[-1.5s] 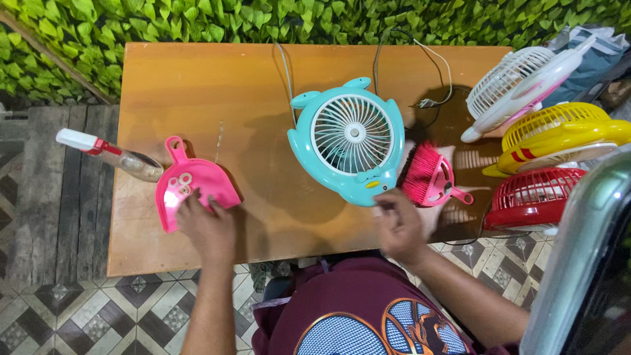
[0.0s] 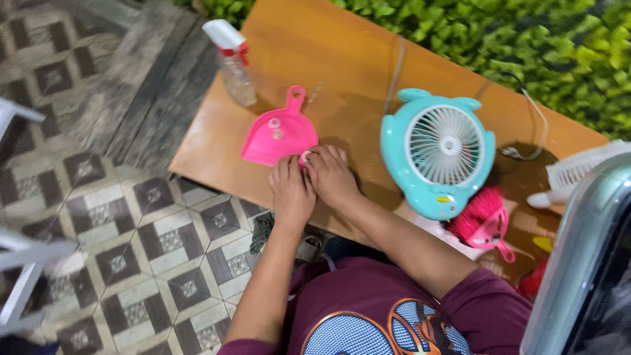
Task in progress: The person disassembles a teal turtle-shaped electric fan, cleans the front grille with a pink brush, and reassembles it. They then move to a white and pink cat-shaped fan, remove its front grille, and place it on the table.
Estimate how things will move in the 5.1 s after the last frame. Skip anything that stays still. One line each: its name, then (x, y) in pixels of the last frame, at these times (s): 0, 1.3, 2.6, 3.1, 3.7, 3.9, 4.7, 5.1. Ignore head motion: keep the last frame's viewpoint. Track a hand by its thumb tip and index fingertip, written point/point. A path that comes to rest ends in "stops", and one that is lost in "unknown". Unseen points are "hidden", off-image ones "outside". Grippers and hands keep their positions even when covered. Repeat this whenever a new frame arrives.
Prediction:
pink dustpan: (281, 135) (297, 137) stops
white plastic ring: (306, 157) (456, 147) stops
small beige cap with screw: (278, 134) (278, 134) (278, 134) (278, 134) (278, 134) (280, 129) (459, 146) (457, 140)
left hand: (307, 172)/(296, 154) (438, 165)/(449, 136) (428, 173)/(446, 144) (423, 165)/(438, 136) (287, 139)/(275, 129) (285, 135)/(275, 127) (463, 155)/(454, 138) (457, 148)/(451, 138)
right hand: (308, 167)/(308, 157) (457, 157)/(464, 143) (457, 161)/(459, 150) (455, 159)/(461, 150) (448, 181)/(457, 169) (446, 183)/(454, 171) (474, 160)/(474, 150) (461, 143)/(458, 137)

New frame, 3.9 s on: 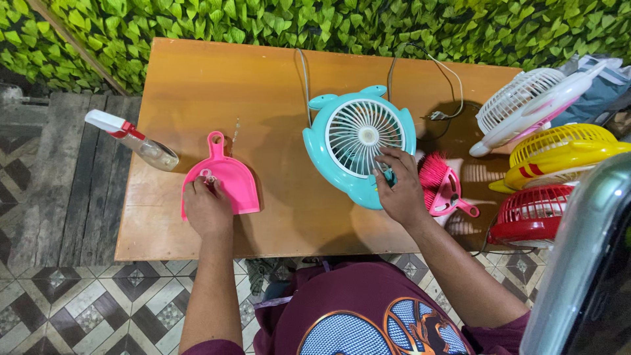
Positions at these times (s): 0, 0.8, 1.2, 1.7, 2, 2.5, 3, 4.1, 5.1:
yellow and black screwdriver: hidden (405, 195) (405, 195) (405, 195) (405, 195) (405, 195) (405, 195) hidden (430, 102)
small beige cap with screw: (210, 179) (365, 140) (368, 131) stops
left hand: (217, 183)/(204, 180) (374, 146)/(360, 134) (372, 139)/(363, 132) (366, 140)/(363, 127) (360, 140)/(362, 129) (365, 140)/(363, 130) stops
right hand: (376, 173)/(378, 160) (388, 145)/(385, 135) (375, 132)/(371, 127) (374, 131)/(369, 127) (372, 138)/(371, 128) (372, 142)/(369, 131) (380, 142)/(385, 117) (398, 207)/(408, 188) (436, 99)/(428, 99)

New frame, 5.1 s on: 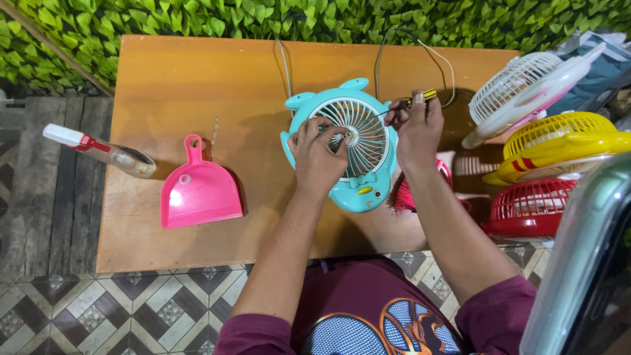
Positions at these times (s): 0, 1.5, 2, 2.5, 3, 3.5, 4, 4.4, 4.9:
yellow and black screwdriver: (412, 101) (367, 111) (350, 132) (352, 133) (356, 134) (355, 132) (354, 135) (400, 108) (282, 211)
left hand: (347, 143)/(346, 132) (345, 145)/(345, 134) (347, 144)/(344, 135) (343, 146)/(343, 137) (347, 145)/(345, 135) (343, 145)/(343, 135) (346, 145)/(345, 136) (344, 138)/(333, 118) (282, 195)/(291, 204)
right hand: (420, 95)/(412, 94) (361, 114)/(379, 106) (339, 107)/(363, 101) (361, 116)/(370, 103) (356, 121)/(371, 107) (357, 114)/(371, 99) (347, 117)/(368, 103) (390, 108)/(407, 104) (317, 219)/(326, 205)

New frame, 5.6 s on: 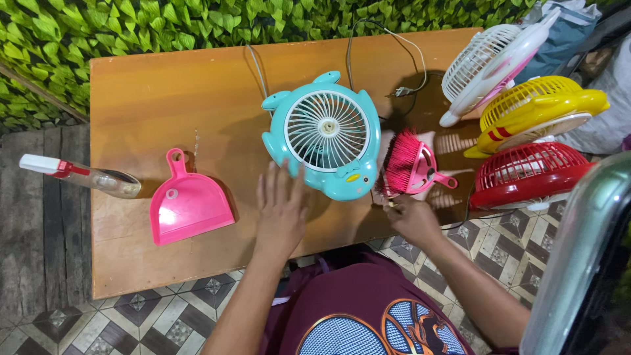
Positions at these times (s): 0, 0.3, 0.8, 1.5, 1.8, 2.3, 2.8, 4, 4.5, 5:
teal penguin-shaped fan: (325, 134) (327, 134) (314, 152) (240, 201) (239, 209) (235, 148) (173, 169) (230, 169) (292, 187) (278, 169)
yellow and black screwdriver: (388, 199) (382, 194) (381, 179) (379, 192) stops
white plastic ring: (328, 127) (331, 127) (296, 140) hidden hidden hidden hidden hidden hidden hidden
small beige cap with screw: (329, 126) (332, 127) (296, 139) hidden hidden hidden hidden hidden hidden hidden
left hand: (306, 203)/(301, 163) (331, 197)/(352, 162) (329, 204)/(310, 156) (224, 245)/(204, 234) (168, 247)/(188, 228) (176, 210)/(190, 180) (136, 220)/(167, 209) (181, 213)/(214, 220) (200, 212)/(226, 193) (204, 211)/(222, 186)
right hand: (387, 210)/(394, 201) (379, 204)/(399, 194) (381, 186)/(391, 187) (332, 161)/(320, 171) (355, 129)/(349, 133) (308, 163)/(295, 142) (378, 228)/(372, 213) (365, 205)/(354, 191) (374, 93)/(367, 89) (365, 121)/(336, 126)

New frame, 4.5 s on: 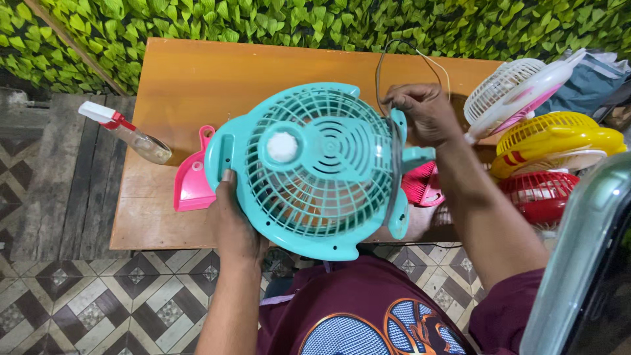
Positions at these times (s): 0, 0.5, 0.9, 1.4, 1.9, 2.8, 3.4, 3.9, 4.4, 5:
teal penguin-shaped fan: (311, 170) (299, 154) (298, 139) (351, 99) (325, 131) (314, 163) (267, 259) outside outside outside
white plastic ring: hidden hidden hidden (346, 121) (325, 139) (322, 167) (276, 263) outside outside outside
small beige cap with screw: hidden hidden hidden (346, 121) (325, 139) (322, 167) (276, 263) outside outside outside
left hand: (225, 176)/(250, 165) (228, 178)/(247, 160) (269, 167)/(278, 166) (272, 136)/(259, 123) (284, 148)/(277, 151) (279, 188)/(270, 196) (244, 307)/(243, 310) outside outside outside
right hand: (397, 98)/(391, 95) (385, 125)/(357, 128) (370, 135)/(356, 144) (362, 160)/(341, 173) (363, 173)/(349, 184) (368, 160)/(365, 157) (319, 226)/(313, 224) (268, 312)/(268, 302) outside outside

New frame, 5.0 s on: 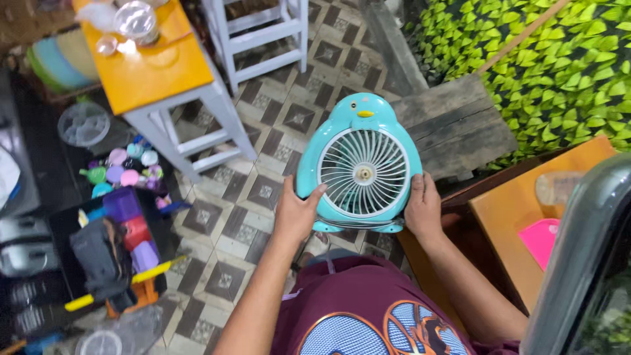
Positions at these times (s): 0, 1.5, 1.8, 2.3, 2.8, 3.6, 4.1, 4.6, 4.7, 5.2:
teal penguin-shaped fan: (361, 165) (443, 43) (439, 49) (449, 50) (453, 50) (449, 52) (443, 57) (451, 52) (454, 49) (449, 53)
white plastic ring: (364, 174) (438, 47) (432, 52) (438, 54) (439, 54) (436, 58) hidden hidden hidden hidden
small beige cap with screw: (364, 174) (438, 47) (432, 52) (438, 54) (438, 55) (436, 58) hidden hidden hidden hidden
left hand: (324, 187)/(302, 176) (416, 24)/(410, 17) (420, 23)/(417, 18) (430, 28)/(429, 21) (427, 40)/(429, 28) (421, 47)/(423, 35) (415, 50)/(417, 39) (425, 41)/(427, 32) (426, 42)/(429, 31) (421, 44)/(425, 27)
right hand: (418, 173)/(411, 170) (466, 71)/(460, 79) (447, 87)/(447, 92) (451, 83)/(459, 89) (459, 70)/(466, 76) (458, 71)/(466, 73) (449, 75)/(458, 78) (455, 73)/(458, 77) (460, 63)/(467, 64) (451, 77)/(465, 84)

